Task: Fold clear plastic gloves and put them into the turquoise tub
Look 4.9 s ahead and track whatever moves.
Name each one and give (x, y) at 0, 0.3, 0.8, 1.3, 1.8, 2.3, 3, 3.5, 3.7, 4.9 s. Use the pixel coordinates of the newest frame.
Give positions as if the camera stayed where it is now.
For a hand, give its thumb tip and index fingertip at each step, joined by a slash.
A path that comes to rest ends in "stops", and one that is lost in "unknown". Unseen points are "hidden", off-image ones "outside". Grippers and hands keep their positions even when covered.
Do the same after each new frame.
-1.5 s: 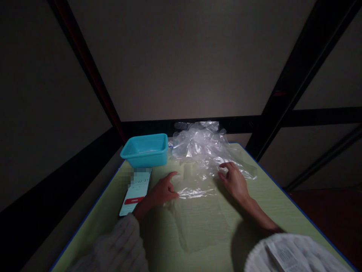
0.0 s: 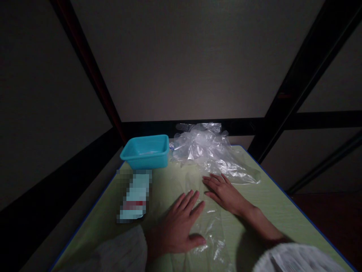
clear plastic glove: (199, 210) (200, 211) (198, 212) (197, 214) (195, 214) (195, 220) (193, 211) (193, 211) (193, 211) (196, 212)
left hand: (200, 244)/(205, 205) (200, 246)/(205, 206) (202, 240)/(207, 206) (190, 209)/(189, 188) (189, 207)/(189, 185) (183, 210)/(185, 190) (181, 249)/(195, 219) (182, 262)/(195, 218) (182, 265)/(195, 219) unknown
right hand: (205, 193)/(201, 182) (207, 189)/(204, 179) (202, 198)/(191, 196) (195, 208)/(190, 192) (193, 208)/(189, 187) (194, 216)/(189, 191) (205, 269)/(190, 221) outside/(191, 221) outside/(191, 221) (219, 194)/(222, 194)

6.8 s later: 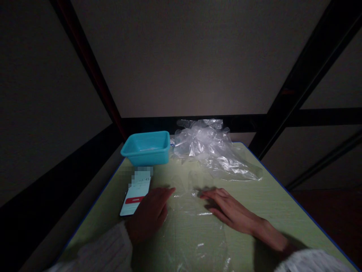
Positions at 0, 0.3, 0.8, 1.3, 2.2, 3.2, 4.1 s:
clear plastic glove: (195, 211) (195, 212) (193, 213) (195, 214) (199, 216) stops
left hand: (162, 204)/(175, 191) (159, 203)/(170, 189) (161, 204)/(163, 209) (164, 211)/(174, 199) (178, 195)/(181, 192) (179, 228)/(187, 230) (178, 271)/(187, 253)
right hand: (210, 210)/(200, 197) (211, 208)/(202, 196) (211, 209)/(200, 201) (212, 208)/(202, 200) (212, 208)/(202, 201) (212, 212)/(203, 207) (210, 229)/(203, 216)

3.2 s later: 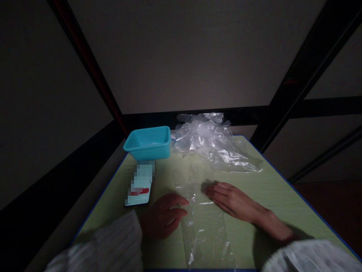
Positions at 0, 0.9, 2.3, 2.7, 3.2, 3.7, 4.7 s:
left hand: (180, 216)/(188, 217) (179, 252)/(188, 237) (181, 225)/(185, 224) (187, 247)/(197, 213) outside/(200, 213) (187, 242)/(191, 194) (182, 214)/(182, 182)
right hand: (211, 201)/(203, 197) (210, 216)/(203, 205) outside/(188, 267) (210, 240)/(202, 229) (216, 207)/(217, 209) (209, 208)/(199, 184) (210, 208)/(202, 180)

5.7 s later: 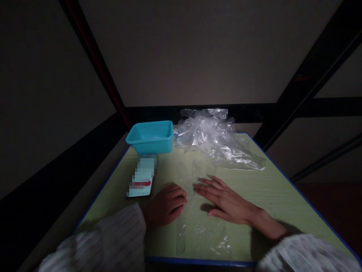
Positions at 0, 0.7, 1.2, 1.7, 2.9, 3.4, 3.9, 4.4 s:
left hand: (184, 205)/(187, 209) (184, 205)/(187, 209) (182, 203)/(190, 202) (180, 207)/(193, 197) (175, 197)/(184, 190) stops
right hand: (205, 218)/(193, 191) (205, 211)/(195, 189) (207, 209)/(196, 189) (206, 212)/(195, 195) (201, 223)/(192, 203) (222, 185)/(220, 184) (214, 195)/(213, 194) (215, 196)/(213, 194)

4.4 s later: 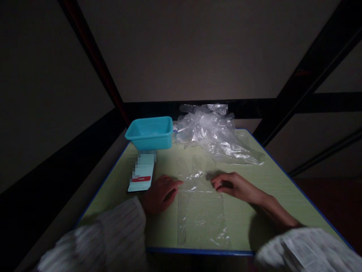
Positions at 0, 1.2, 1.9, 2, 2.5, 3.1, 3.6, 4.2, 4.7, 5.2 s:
left hand: (176, 190)/(184, 186) (175, 190)/(184, 185) (176, 191)/(184, 187) (176, 192)/(184, 187) (178, 194)/(185, 191) (178, 195)/(186, 194) (180, 222)/(187, 197) (180, 216)/(188, 203) (182, 203)/(188, 200) (185, 208)/(189, 207)
right hand: (215, 190)/(212, 188) (216, 190)/(212, 187) (220, 189)/(213, 191) (220, 193)/(212, 194) (232, 257)/(236, 262) (229, 247)/(235, 257) (230, 226)/(231, 237) (233, 222)/(235, 232) (229, 233)/(223, 225) (227, 209)/(220, 208)

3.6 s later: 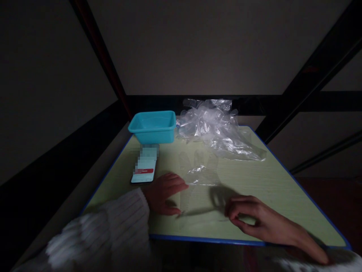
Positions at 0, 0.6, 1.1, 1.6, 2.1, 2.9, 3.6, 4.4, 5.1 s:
clear plastic glove: (201, 185) (202, 184) (202, 181) (201, 182) (203, 182) (203, 177) (202, 175) stops
left hand: (183, 212)/(189, 189) (182, 207)/(190, 195) (184, 195)/(190, 193) (187, 199)/(191, 198) (185, 200)/(190, 199) (187, 184)/(183, 192) (190, 174)/(185, 177) (184, 171)/(185, 165) (182, 205)/(194, 189)
right hand: (231, 217)/(231, 227) (234, 213)/(236, 222) (230, 223)/(224, 216) (228, 202)/(221, 200) (229, 202)/(219, 198) (224, 185)/(224, 193) (216, 175)/(221, 180) (219, 181)/(219, 169) (226, 209)/(215, 187)

